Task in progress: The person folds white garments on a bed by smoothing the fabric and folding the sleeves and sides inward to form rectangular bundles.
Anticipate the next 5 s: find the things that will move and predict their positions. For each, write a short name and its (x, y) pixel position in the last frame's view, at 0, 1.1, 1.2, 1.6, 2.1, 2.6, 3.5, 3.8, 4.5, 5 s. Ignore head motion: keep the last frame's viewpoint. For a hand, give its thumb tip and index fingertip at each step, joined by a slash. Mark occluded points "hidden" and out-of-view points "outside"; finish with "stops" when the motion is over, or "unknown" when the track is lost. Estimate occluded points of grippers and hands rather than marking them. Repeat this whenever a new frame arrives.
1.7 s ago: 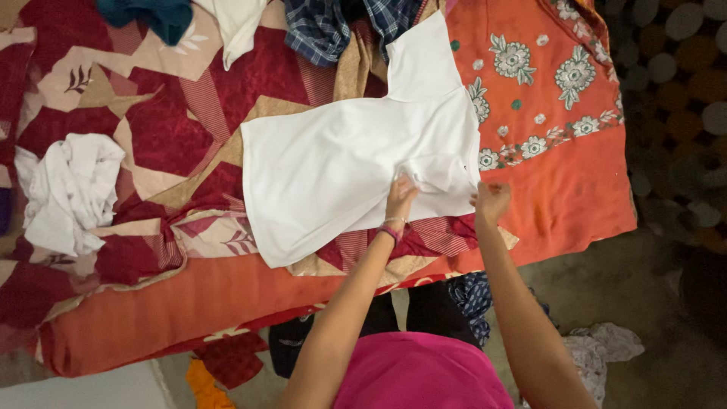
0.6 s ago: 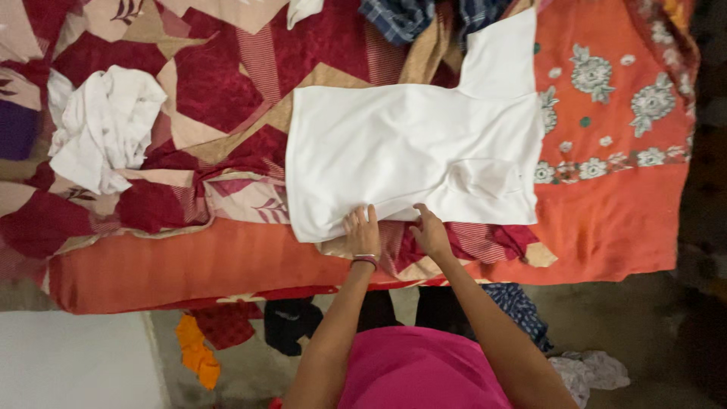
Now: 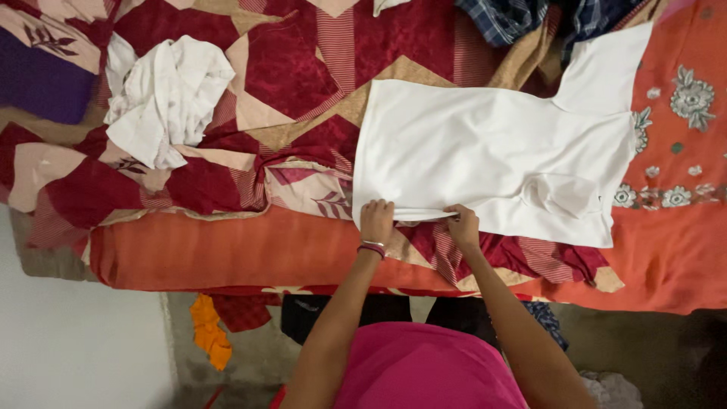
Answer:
left hand: (390, 213)/(391, 208) (358, 175)/(345, 166) (373, 182)/(360, 168) (444, 222)/(443, 200) (526, 212)/(519, 194) (520, 174)/(506, 165) (522, 164)/(524, 149) (532, 168)/(537, 157) (536, 216)/(540, 213) (542, 222)/(545, 213)
right hand: (448, 218)/(446, 209) (436, 198)/(443, 186) (451, 199)/(460, 187) (510, 203)/(515, 193) (570, 202)/(594, 207) (598, 181)/(593, 183) (568, 158)/(580, 156) (590, 169)/(588, 165) (576, 225)/(587, 220) (587, 221)/(597, 216)

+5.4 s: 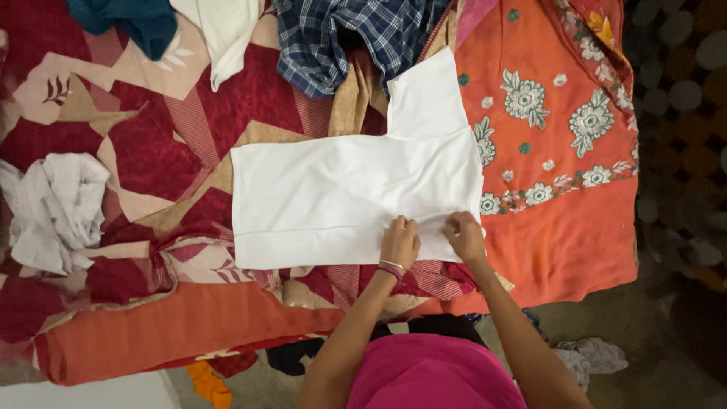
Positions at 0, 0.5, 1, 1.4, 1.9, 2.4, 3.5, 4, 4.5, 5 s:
white T-shirt: (367, 191) (369, 204) (374, 201) (370, 203) (371, 217) (371, 223) (342, 222) (349, 222) (341, 223) (346, 220)
left hand: (414, 238)/(412, 224) (393, 158)/(378, 134) (383, 142)/(381, 142) (388, 179)/(385, 174) (400, 224)/(393, 202) (350, 222)/(333, 207) (264, 199)/(257, 196) (253, 221)/(235, 222) (245, 235)/(237, 229) (310, 235)/(306, 220)
right hand: (443, 232)/(449, 223) (459, 146)/(469, 129) (462, 132)/(464, 134) (472, 161)/(477, 160) (479, 189)/(482, 182) (418, 203)/(416, 197) (285, 223)/(272, 216) (298, 231)/(277, 220) (299, 236)/(282, 227) (354, 222)/(345, 208)

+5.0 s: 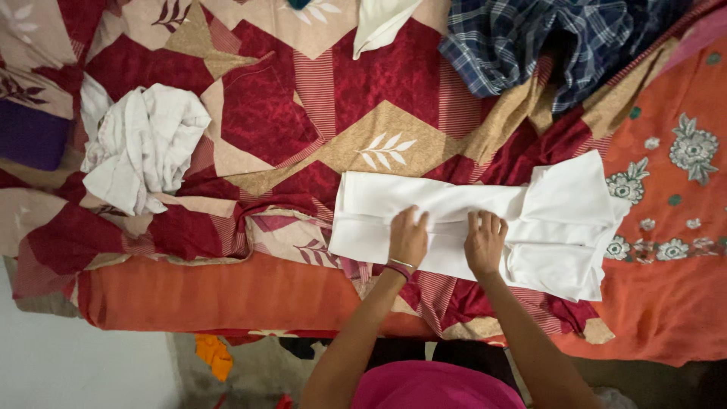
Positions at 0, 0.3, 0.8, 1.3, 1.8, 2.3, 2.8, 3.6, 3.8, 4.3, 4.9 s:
white T-shirt: (471, 225) (474, 227) (471, 230) (474, 228) (478, 224) (472, 225) (478, 227) (485, 234) (472, 235) (477, 232) (481, 235)
left hand: (423, 229)/(423, 212) (446, 238)/(447, 219) (520, 227)/(517, 207) (521, 211)/(517, 210) (532, 211)/(527, 207) (533, 206)/(525, 199) (533, 220)/(538, 201) (453, 201)/(454, 184) (434, 187)/(435, 172) (417, 199)/(405, 179) (360, 212)/(347, 213)
right hand: (477, 229)/(473, 212) (487, 227)/(486, 220) (596, 213)/(613, 204) (600, 225)/(600, 223) (598, 222)/(595, 228) (592, 226)/(597, 231) (589, 226)/(606, 223) (521, 217)/(527, 205) (482, 200)/(483, 185) (459, 205)/(470, 188) (383, 226)/(398, 198)

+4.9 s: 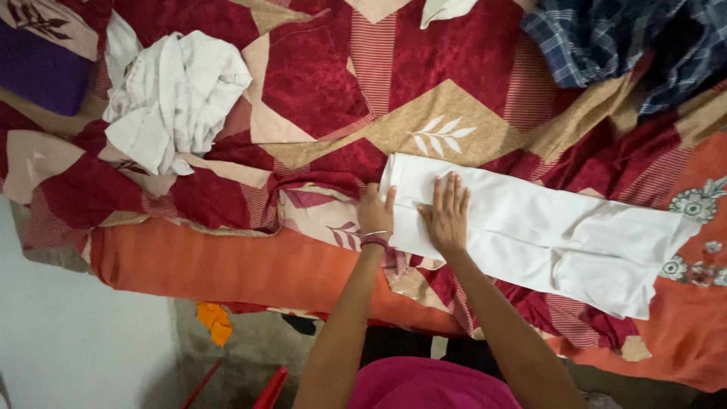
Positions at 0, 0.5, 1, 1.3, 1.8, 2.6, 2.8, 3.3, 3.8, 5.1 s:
white T-shirt: (528, 229) (524, 231) (518, 235) (520, 236) (520, 236) (516, 235) (519, 237) (569, 250) (573, 245) (560, 238)
left hand: (393, 188)/(377, 188) (395, 191)/(382, 193) (390, 194)/(378, 198) (394, 195)/(380, 195) (392, 204)/(392, 189) (395, 203)/(387, 192) (394, 198)/(383, 185) (489, 221)/(482, 204) (507, 264)/(508, 245) (493, 214)/(500, 185)
right hand: (418, 206)/(439, 177) (408, 209)/(440, 179) (408, 211)/(437, 181) (409, 212)/(435, 182) (408, 212)/(434, 182) (406, 212)/(433, 181) (407, 213)/(435, 181) (502, 202)/(483, 181) (511, 214)/(510, 208) (497, 206)/(520, 182)

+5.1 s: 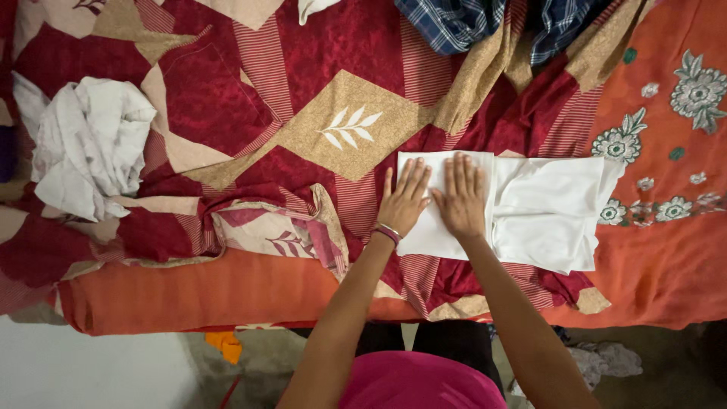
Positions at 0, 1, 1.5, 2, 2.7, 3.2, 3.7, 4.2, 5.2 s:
white T-shirt: (500, 209) (512, 214) (517, 202) (578, 218) (545, 212) (538, 204) (543, 203) (574, 198) (500, 205)
left hand: (430, 198)/(429, 167) (411, 192)/(405, 179) (420, 174)/(419, 160) (557, 187)/(556, 172) (606, 222)/(623, 181) (542, 250)/(562, 214) (520, 250)/(566, 220) (573, 216)/(579, 196) (461, 241)/(444, 216)
right hand: (431, 189)/(447, 160) (417, 250)/(428, 224) (410, 244)/(408, 227) (514, 276)/(523, 276) (582, 268)/(590, 268) (552, 249)/(579, 245) (564, 257)/(577, 243) (585, 229)/(570, 217) (535, 237)/(547, 222)

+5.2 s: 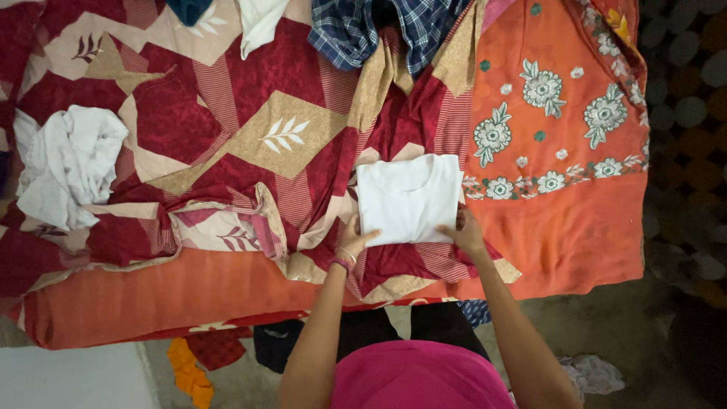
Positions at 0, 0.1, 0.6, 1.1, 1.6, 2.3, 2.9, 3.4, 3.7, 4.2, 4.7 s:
white T-shirt: (409, 201) (410, 198) (416, 196) (412, 200) (410, 204) (416, 212) (411, 211) (416, 222) (406, 247) (335, 292) (232, 337)
left hand: (379, 232)/(367, 215) (382, 238)/(366, 216) (377, 233)/(359, 216) (404, 225)/(386, 198) (390, 225)/(369, 201) (386, 220)/(381, 216) (380, 220)/(379, 216) (377, 232)/(381, 227) (365, 264)/(370, 251) (292, 328)/(297, 305) (206, 378)/(214, 368)
right hand: (439, 225)/(450, 213) (438, 233)/(451, 218) (448, 224)/(469, 216) (419, 214)/(438, 183) (426, 214)/(443, 193) (439, 220)/(448, 213) (437, 225)/(440, 217) (449, 228)/(441, 218) (446, 256)/(438, 232) (385, 294)/(372, 256) (271, 321)/(250, 288)

